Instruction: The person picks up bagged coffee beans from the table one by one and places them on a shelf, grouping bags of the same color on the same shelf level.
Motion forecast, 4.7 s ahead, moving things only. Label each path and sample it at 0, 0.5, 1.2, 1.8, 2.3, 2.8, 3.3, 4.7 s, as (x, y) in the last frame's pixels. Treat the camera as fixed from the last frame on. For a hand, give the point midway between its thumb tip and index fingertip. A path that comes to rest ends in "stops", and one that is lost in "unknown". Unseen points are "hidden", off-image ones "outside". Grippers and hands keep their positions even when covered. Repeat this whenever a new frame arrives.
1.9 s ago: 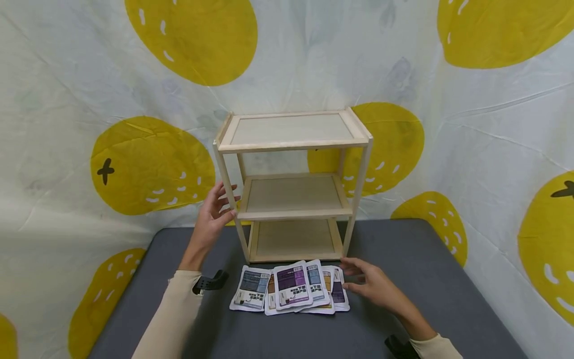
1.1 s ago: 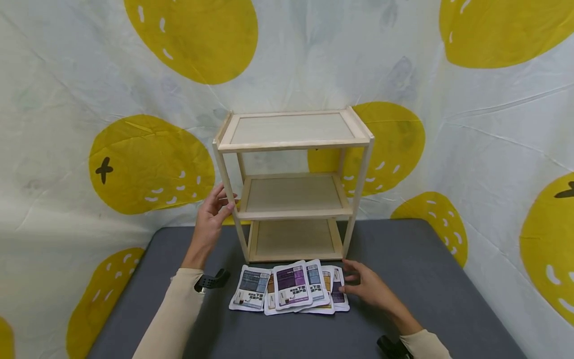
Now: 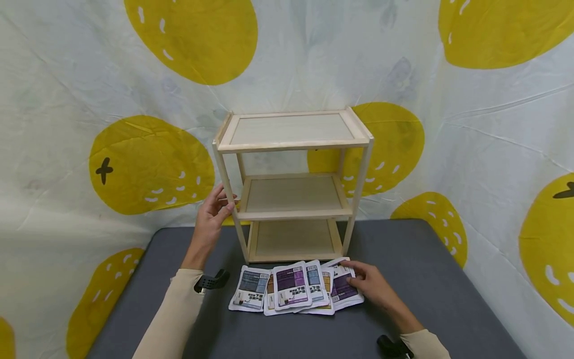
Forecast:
purple and white coffee bag: (342, 285) (347, 275) (347, 287) (347, 282) (347, 278) (333, 273) (329, 289) (330, 281)
right hand: (350, 273) (359, 269) (361, 273) (366, 278) (371, 272) (361, 275) (349, 285) (340, 288)

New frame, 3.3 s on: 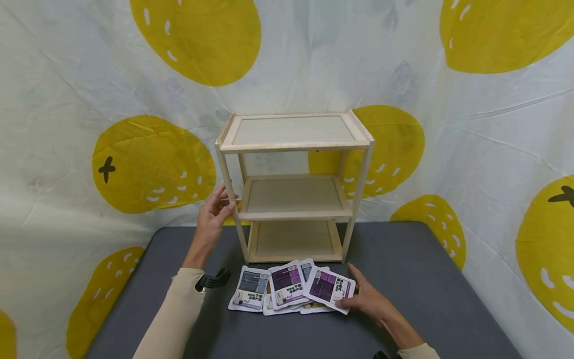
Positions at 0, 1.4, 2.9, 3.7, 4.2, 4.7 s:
purple and white coffee bag: (329, 289) (329, 281) (327, 258) (327, 238) (327, 222) (327, 204)
right hand: (349, 286) (340, 288) (343, 256) (344, 236) (344, 219) (347, 201)

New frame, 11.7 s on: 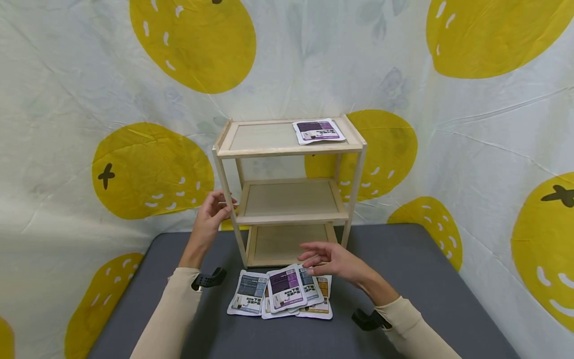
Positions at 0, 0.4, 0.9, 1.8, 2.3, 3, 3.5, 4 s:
right hand: (308, 260) (306, 268) (302, 273) (298, 278) (296, 279) (296, 283) (301, 283) (303, 283)

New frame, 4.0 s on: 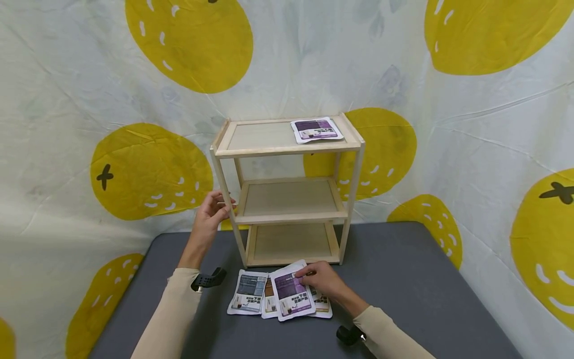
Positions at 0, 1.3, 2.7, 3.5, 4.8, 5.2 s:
purple and white coffee bag: (292, 292) (301, 291) (303, 282) (303, 275) (302, 253) (300, 248)
right hand: (303, 282) (309, 282) (312, 273) (313, 265) (314, 245) (312, 239)

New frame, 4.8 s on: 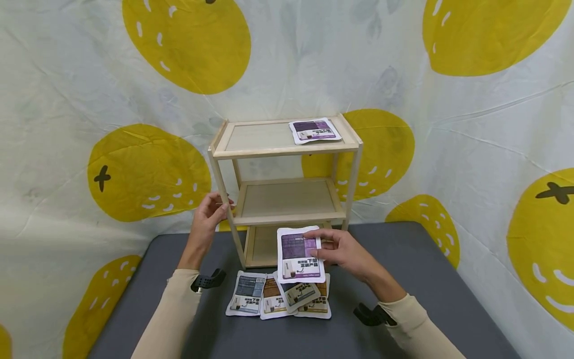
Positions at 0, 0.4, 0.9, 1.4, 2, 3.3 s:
purple and white coffee bag: (300, 254) (299, 249) (299, 240) (298, 230) (296, 211) (292, 173)
right hand: (313, 246) (311, 240) (312, 231) (312, 220) (313, 202) (311, 160)

